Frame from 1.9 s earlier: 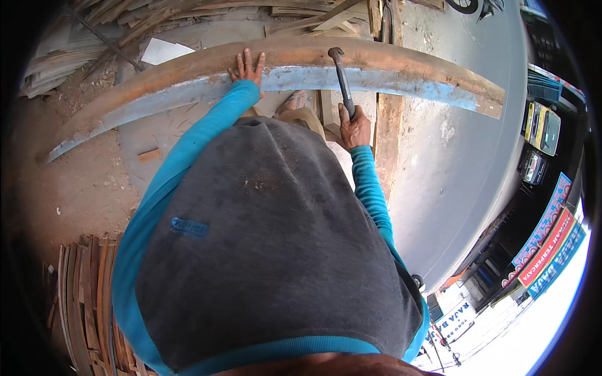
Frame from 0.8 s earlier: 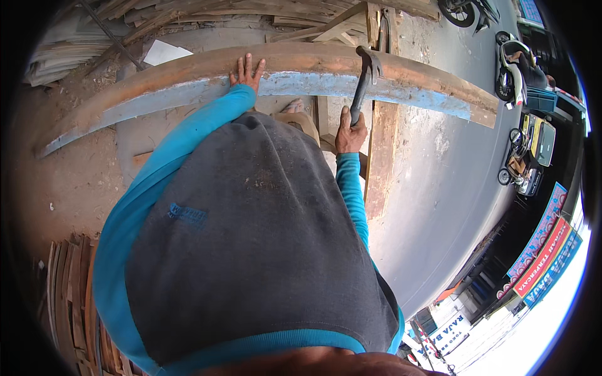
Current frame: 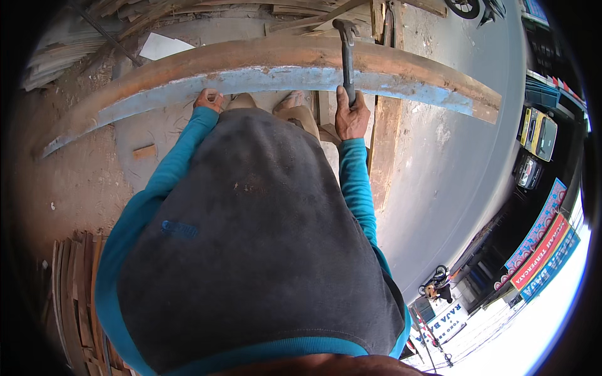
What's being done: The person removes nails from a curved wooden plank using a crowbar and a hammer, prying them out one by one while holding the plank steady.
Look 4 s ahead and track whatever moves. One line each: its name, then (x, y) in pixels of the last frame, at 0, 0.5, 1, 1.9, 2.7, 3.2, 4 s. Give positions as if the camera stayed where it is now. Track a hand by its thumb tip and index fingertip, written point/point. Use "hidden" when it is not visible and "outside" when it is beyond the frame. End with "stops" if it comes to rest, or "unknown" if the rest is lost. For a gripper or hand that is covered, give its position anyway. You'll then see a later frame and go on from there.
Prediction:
long wooden plank with blue painted side: (277, 64) (267, 64) (269, 65) (299, 70) (336, 36) (364, 42) (247, 66)
claw hammer with metal handle: (348, 66) (334, 73) (348, 73) (375, 139) (408, 115) (395, 72) (390, 105)
left hand: (223, 97)/(215, 91) (207, 119)/(203, 121) (201, 96)/(198, 103) (164, 86)/(170, 88) (168, 41)/(171, 43) (155, 40)/(163, 47) (166, 87)/(174, 87)
right hand: (340, 92)/(347, 101) (331, 98)/(339, 106) (339, 97)/(344, 107) (361, 147)/(353, 157) (394, 109)/(387, 115) (387, 58)/(379, 70) (400, 91)/(394, 93)

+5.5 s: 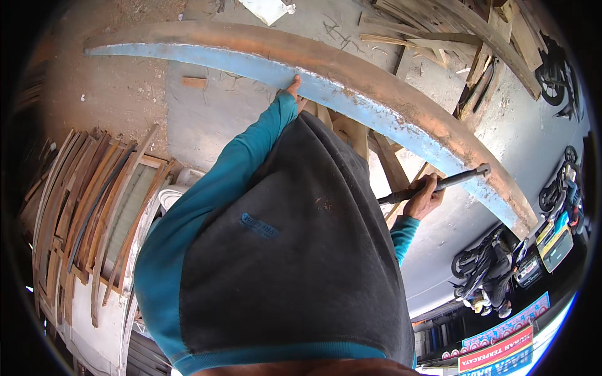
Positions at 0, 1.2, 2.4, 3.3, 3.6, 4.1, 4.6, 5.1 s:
long wooden plank with blue painted side: (334, 80) (294, 68) (303, 67) (271, 61) (264, 61) (264, 56) (258, 64) (260, 56)
claw hammer with metal handle: (437, 185) (295, 18) (316, 57) (273, 49) (252, 39) (252, 31) (235, 51) (252, 95)
left hand: (297, 78)/(299, 79) (251, 54)/(239, 60) (250, 58)/(258, 65) (267, 56)/(249, 70) (264, 58)/(235, 69) (266, 57)/(247, 70) (259, 50)/(250, 62) (265, 60)/(253, 61)
right hand: (437, 175)/(429, 177) (283, 7)/(292, 16) (291, 54)/(307, 54) (238, 41)/(239, 29) (231, 24)/(242, 27) (233, 17)/(243, 20) (226, 59)/(231, 55) (247, 115)/(239, 108)

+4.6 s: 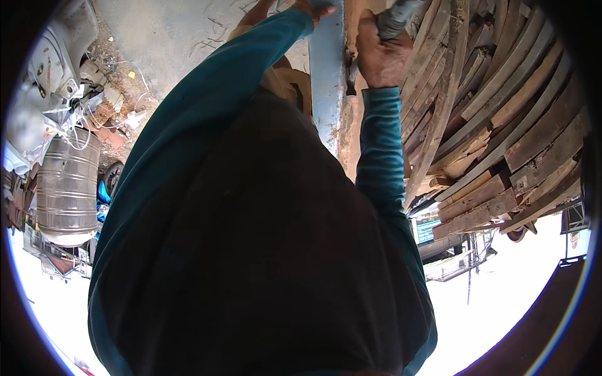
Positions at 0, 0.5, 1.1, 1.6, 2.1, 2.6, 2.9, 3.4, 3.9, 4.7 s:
long wooden plank with blue painted side: (337, 33) (346, 27) (344, 25) (345, 37) (340, 31) (353, 91) (353, 91) (341, 45) (342, 40) (350, 37)
claw hammer with metal handle: (378, 39) (312, 72) (322, 76) (414, 54) (415, 60) (298, 143) (300, 143) (359, 113) (393, 142) (381, 119)
left hand: (342, 7)/outside (325, 12)/outside (319, 10)/outside outside (317, 2)/(311, 2) (307, 57)/(298, 64) (328, 86)/(315, 70) (318, 29)/(298, 11) (325, 30)/(316, 30) (326, 28)/(318, 27)
right hand: (361, 22)/(366, 24) (278, 77)/(280, 59) (291, 82)/(292, 67) (403, 33)/(401, 35) (412, 39)/(411, 46) (298, 171)/(313, 142) (304, 165)/(295, 150) (329, 130)/(337, 128) (353, 134)/(361, 132) (349, 121)/(355, 123)

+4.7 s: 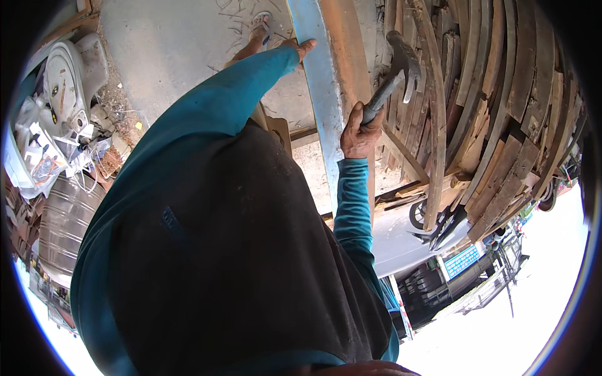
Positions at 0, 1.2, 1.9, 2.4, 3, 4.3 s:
long wooden plank with blue painted side: (334, 61) (317, 10) (317, 10) (308, 16) (314, 26) (309, 30)
claw hammer with metal handle: (382, 94) (338, 85) outside hidden outside outside
left hand: (309, 43)/(303, 48) (133, 53)/(135, 56) outside outside outside outside
right hand: (353, 104)/(359, 109) (315, 88)/(317, 102) outside outside outside outside

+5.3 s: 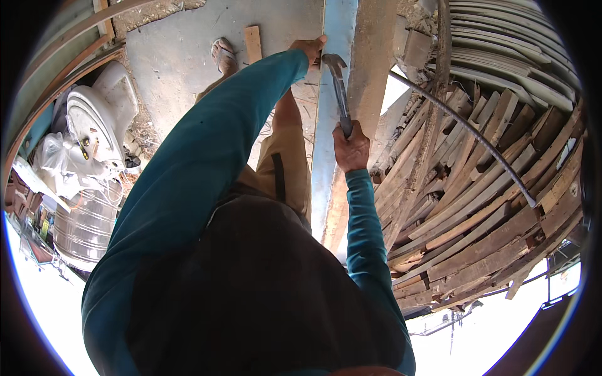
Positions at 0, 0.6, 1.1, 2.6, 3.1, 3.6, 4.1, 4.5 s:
long wooden plank with blue painted side: (337, 146) (336, 156) (366, 131) outside outside hidden hidden hidden
claw hammer with metal handle: (341, 102) (373, 159) (339, 119) outside outside outside outside outside
left hand: (327, 33)/(322, 43) (331, 38)/(329, 47) (324, 44)/(319, 50) outside outside outside outside outside
right hand: (339, 127)/(346, 129) (351, 135)/(356, 137) (327, 138)/(335, 142) outside outside outside outside/(374, 1) outside/(363, 4)

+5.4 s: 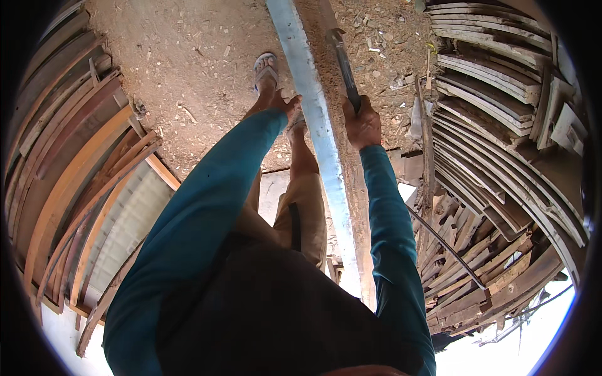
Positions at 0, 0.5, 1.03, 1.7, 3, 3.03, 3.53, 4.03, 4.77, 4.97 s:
long wooden plank with blue painted side: (345, 193) (339, 177) (341, 166) (342, 167) (322, 133) (321, 135) (337, 143) (328, 131) (323, 140) (322, 136)
claw hammer with metal handle: (347, 75) (325, 68) (323, 69) (325, 81) (326, 59) (333, 60) (342, 75) (324, 65) (342, 63) (335, 55)
left hand: (300, 100)/(282, 88) (311, 85)/(302, 84) (298, 78)/(300, 79) (309, 83)/(304, 81) (302, 89)/(298, 88) (302, 89)/(297, 87) (308, 89)/(304, 90) (306, 88)/(304, 89) stops
right hand: (344, 103)/(354, 108) (330, 89)/(344, 90) (333, 87)/(343, 83) (340, 82)/(350, 80) (316, 80)/(321, 86) (316, 79)/(320, 85) (315, 85)/(312, 96) (314, 84)/(322, 90) (323, 78)/(329, 83) (319, 74)/(325, 81)

